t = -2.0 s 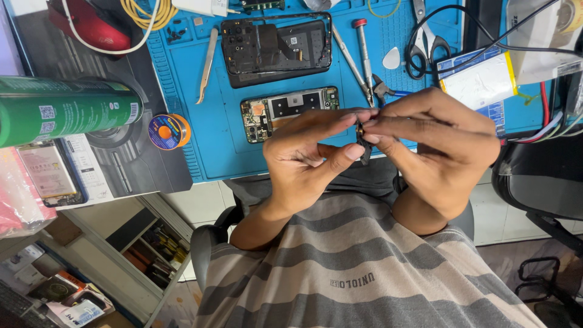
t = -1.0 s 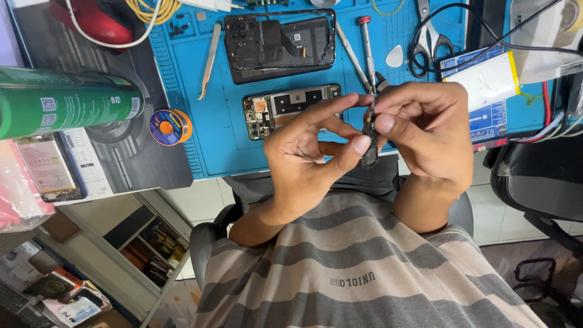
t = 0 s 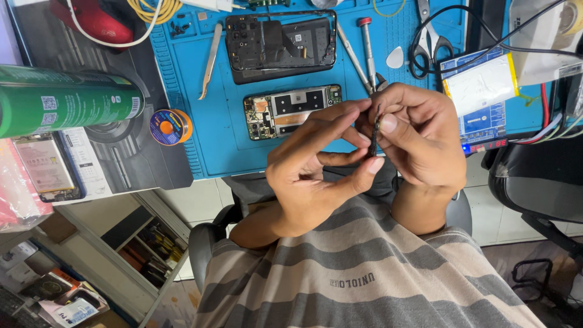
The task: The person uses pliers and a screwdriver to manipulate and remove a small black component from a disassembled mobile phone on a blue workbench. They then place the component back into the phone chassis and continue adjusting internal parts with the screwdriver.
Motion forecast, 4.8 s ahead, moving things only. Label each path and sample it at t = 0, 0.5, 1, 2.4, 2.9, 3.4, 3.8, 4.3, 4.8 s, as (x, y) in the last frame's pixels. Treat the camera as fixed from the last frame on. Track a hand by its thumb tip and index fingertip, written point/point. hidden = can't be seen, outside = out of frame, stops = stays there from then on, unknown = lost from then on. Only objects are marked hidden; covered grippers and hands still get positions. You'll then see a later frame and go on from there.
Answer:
small black phone component: (375, 135) (381, 151) (368, 154) (367, 144) (377, 155) (374, 153) (373, 150) (374, 144) (351, 117)
left hand: (375, 159)/(355, 112) (379, 157)/(368, 141) (372, 154)/(360, 143) (363, 151)/(369, 145) (370, 158)/(373, 150) (373, 158)/(367, 140) (359, 162)/(352, 140) (357, 148)/(353, 137) (337, 121)/(329, 111)
right hand: (388, 120)/(378, 120) (386, 146)/(387, 142) (376, 147)/(382, 136) (381, 159)/(447, 128) (390, 158)/(447, 130) (383, 156)/(445, 126) (385, 147)/(444, 114) (387, 142)/(449, 105) (361, 124)/(395, 73)

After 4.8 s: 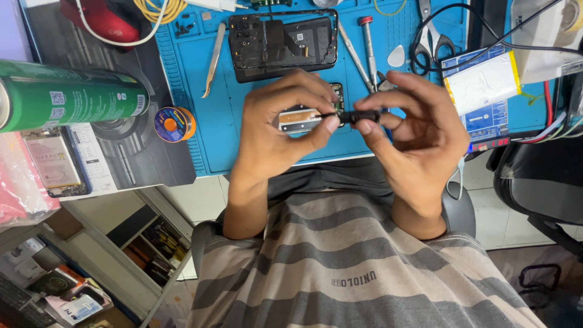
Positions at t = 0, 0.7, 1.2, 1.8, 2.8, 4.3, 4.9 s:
small black phone component: (353, 116) (350, 98) (339, 101) (341, 101) (353, 93) (373, 103) (360, 92)
black phone midframe: (282, 40) (282, 40) (282, 40) (282, 40) (282, 40) (296, 41) (285, 36)
left hand: (339, 120)/(331, 110) (313, 95)/(312, 78) (327, 99)/(331, 81) (336, 112)/(336, 85) (332, 136)/(326, 122) (303, 54)/(302, 48) (315, 91)/(317, 82)
right hand: (363, 122)/(397, 72) (353, 112)/(363, 106) (341, 122)/(344, 111) (346, 123)/(344, 110) (356, 109)/(357, 99) (372, 111)/(378, 100) (360, 100)/(365, 89)

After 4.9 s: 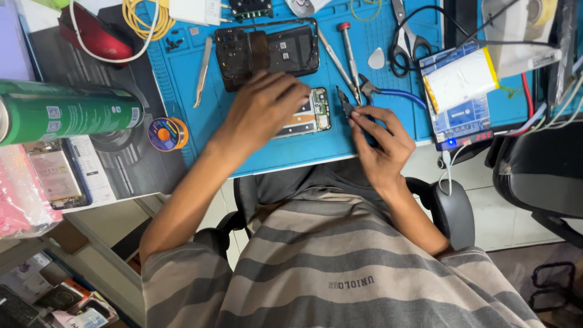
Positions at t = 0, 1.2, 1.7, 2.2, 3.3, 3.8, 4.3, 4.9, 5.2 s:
small black phone component: (345, 103) (349, 104) (355, 108) (351, 113) (342, 100) stops
black flex cable: hidden (301, 104) (296, 115) (303, 120) (296, 106) (294, 103) stops
left hand: (304, 102)/(305, 93) (300, 136)/(310, 113) (303, 137)/(307, 122) (316, 138)/(316, 127) (311, 123)/(310, 112) stops
right hand: (347, 111)/(350, 100) (352, 116)/(355, 106) (360, 124)/(363, 118) (354, 136)/(355, 129) (331, 122)/(325, 99) (337, 116)/(322, 96) (335, 117)/(322, 96) stops

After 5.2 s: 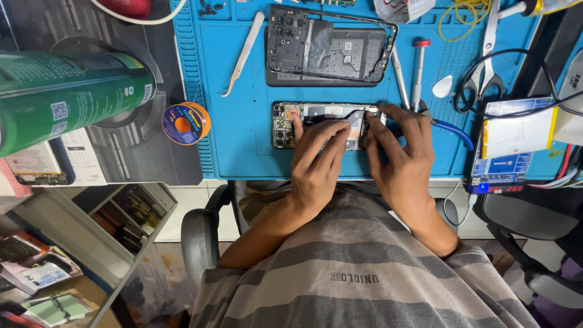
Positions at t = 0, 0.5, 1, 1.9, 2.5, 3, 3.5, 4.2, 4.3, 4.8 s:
small black phone component: (383, 118) (383, 118) (383, 118) (383, 118) hidden hidden (381, 131) stops
black flex cable: (334, 117) (334, 116) (335, 114) (335, 116) (333, 116) (335, 116) (330, 112) (323, 111) (312, 113) hidden
left hand: (344, 135)/(347, 127) (345, 135)/(348, 126) (344, 135)/(347, 125) (346, 136)/(349, 128) (345, 135)/(348, 128) (352, 135)/(353, 126) (361, 141)/(364, 120) (337, 140)/(349, 115) (338, 141)/(355, 112) (324, 133)/(352, 111)
right hand: (372, 133)/(371, 115) (371, 131)/(370, 114) (364, 139)/(368, 116) (370, 139)/(369, 116) (376, 131)/(368, 112) (370, 133)/(369, 115) (382, 133)/(385, 117) (377, 159)/(392, 136) stops

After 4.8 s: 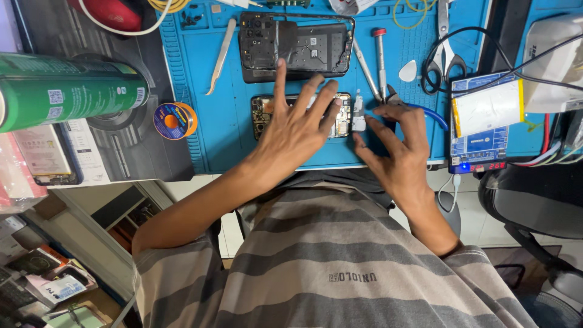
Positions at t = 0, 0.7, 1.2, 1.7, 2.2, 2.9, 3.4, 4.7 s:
small black phone component: (359, 114) (343, 114) (343, 113) (343, 115) (342, 114) (344, 112) (344, 111) (341, 116)
left hand: (309, 124)/(331, 101) (320, 130)/(337, 113) (322, 130)/(338, 113) (324, 131)/(335, 118) (336, 131)/(341, 95) (337, 131)/(337, 89) (338, 129)/(340, 90) (331, 129)/(328, 124)
right hand: (356, 140)/(367, 117) (342, 138)/(351, 119) (342, 138)/(349, 116) (343, 139)/(348, 123) (344, 137)/(350, 120) (342, 140)/(348, 123) (338, 137)/(346, 125) (337, 144)/(350, 124)

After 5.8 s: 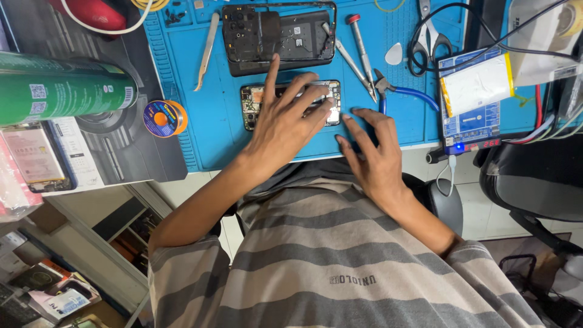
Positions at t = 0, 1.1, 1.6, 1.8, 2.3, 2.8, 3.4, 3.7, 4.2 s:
red-capped screwdriver: (363, 50) (363, 50) (378, 32) (391, 24) (394, 25) (407, 30) (381, 61) (391, 64) (415, 70)
slim silver screwdriver: (349, 60) (349, 60) (349, 60) (349, 60) (349, 59) (333, 66) (333, 66) (331, 47) hidden
left hand: (327, 116)/(327, 104) (326, 128)/(326, 115) (326, 128)/(324, 111) (326, 126)/(324, 111) (327, 127)/(324, 112) (327, 126)/(324, 113) (356, 115)/(359, 99) (350, 98)/(359, 90) (374, 99)/(390, 94)
right hand: (339, 138)/(345, 116) (372, 66)/(378, 46) (374, 38)/(375, 23) (381, 27)/(384, 18) (376, 15)/(383, 14) (393, 25)/(402, 20) (368, 73)/(382, 62) (375, 72)/(392, 65) (385, 90)/(412, 70)

